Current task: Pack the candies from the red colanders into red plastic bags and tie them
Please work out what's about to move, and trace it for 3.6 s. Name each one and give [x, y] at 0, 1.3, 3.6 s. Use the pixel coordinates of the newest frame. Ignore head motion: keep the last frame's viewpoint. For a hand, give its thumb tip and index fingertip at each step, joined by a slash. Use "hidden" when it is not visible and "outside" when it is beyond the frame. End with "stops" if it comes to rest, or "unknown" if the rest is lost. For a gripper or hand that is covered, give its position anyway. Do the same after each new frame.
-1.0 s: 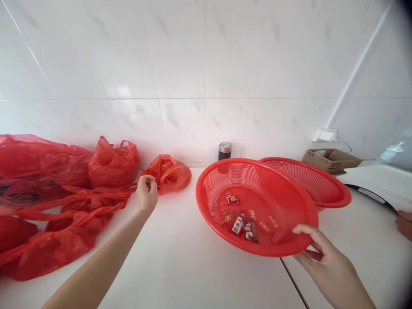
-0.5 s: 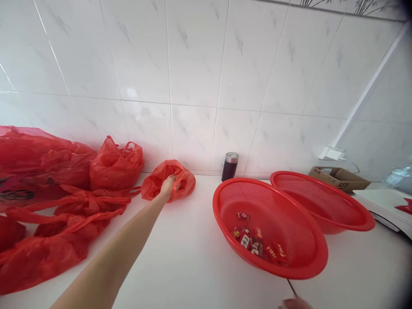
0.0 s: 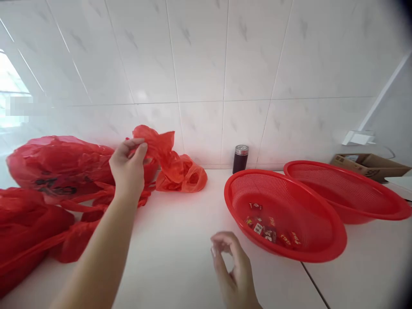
red plastic bag: [156, 148] [214, 268] [245, 280]
handful of red and white wrapped candies: [261, 227] [261, 227] [250, 222]
left hand: [144, 145]/[141, 142] [178, 267]/[184, 245] [206, 261]/[207, 245]
right hand: [216, 248]/[213, 241] [258, 297]/[253, 286] [250, 225]/[251, 223]

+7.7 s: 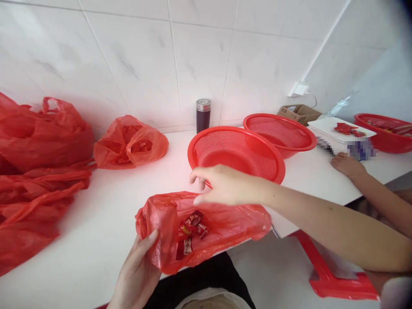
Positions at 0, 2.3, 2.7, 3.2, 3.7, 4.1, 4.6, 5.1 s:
red plastic bag: [196, 228] [154, 269] [145, 273] [141, 255] [157, 211] [148, 267] [152, 242] [159, 260]
right hand: [196, 203]/[193, 186] [258, 132]/[235, 109] unknown

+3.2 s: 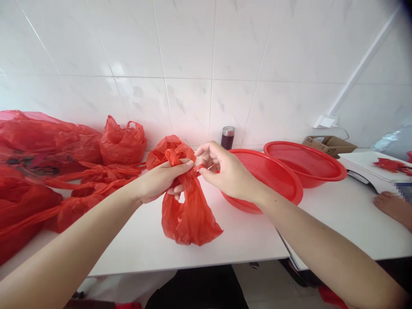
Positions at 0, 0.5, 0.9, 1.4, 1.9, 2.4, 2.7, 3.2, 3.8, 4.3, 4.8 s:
red plastic bag: [189, 210] [194, 195] [185, 228] [180, 226] [183, 244] [187, 222] [186, 221] [186, 223] [186, 224] [182, 222] [189, 228]
left hand: [195, 163]/[190, 179] [177, 184]/[185, 186] [180, 197]/[187, 195] [146, 205]/[146, 214] [179, 201]/[178, 209] [175, 198]/[173, 202] [176, 198]/[173, 202] [178, 200]/[174, 204] [177, 200]/[174, 203] [162, 198]/[160, 204] [196, 219]/[197, 212]
right hand: [204, 172]/[198, 161] [196, 169]/[187, 163] [194, 194]/[196, 201] [209, 209]/[213, 218] [189, 238]/[192, 227] [207, 215]/[202, 213] [209, 216]/[202, 214] [209, 218]/[193, 211] [207, 220]/[194, 217] [207, 211]/[201, 212] [212, 207]/[208, 209]

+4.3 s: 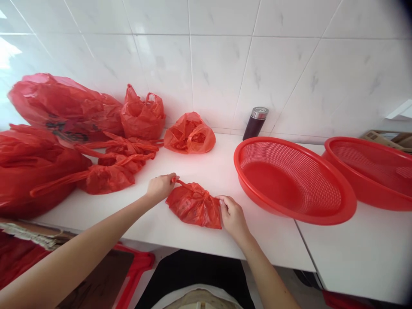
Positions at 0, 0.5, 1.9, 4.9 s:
red plastic bag: [195, 205] [201, 215] [109, 178] [101, 182]
left hand: [177, 178]/[174, 183] [210, 206]/[211, 199] [105, 169]/[121, 166] [239, 183]/[243, 178]
right hand: [223, 201]/[215, 200] [230, 200]/[225, 200] [221, 202]/[221, 201] unknown

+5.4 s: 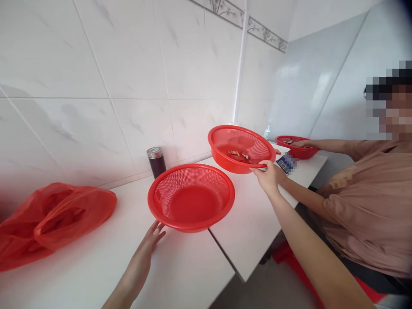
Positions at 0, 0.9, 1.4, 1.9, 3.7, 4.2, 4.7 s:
red plastic colander: [241, 149] [163, 220] [170, 217] stops
red plastic bag: hidden hidden hidden [67, 235] [30, 289] [96, 306] outside
left hand: [155, 227]/[161, 218] [100, 263]/[99, 256] [40, 262]/[47, 258] [81, 237]/[79, 233] unknown
right hand: [251, 167]/[259, 164] [212, 232]/[216, 219] [207, 257]/[224, 231] unknown

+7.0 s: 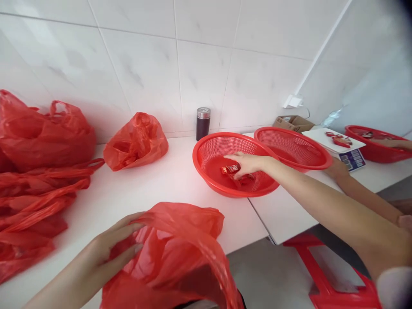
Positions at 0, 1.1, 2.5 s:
handful of red wrapped candies: [237, 173] [190, 217] [200, 227]
small red and gold wrapped candies: [224, 170] [224, 170] [209, 189]
right hand: [235, 178]/[226, 156] [185, 238]/[178, 221] [208, 200]/[202, 191]

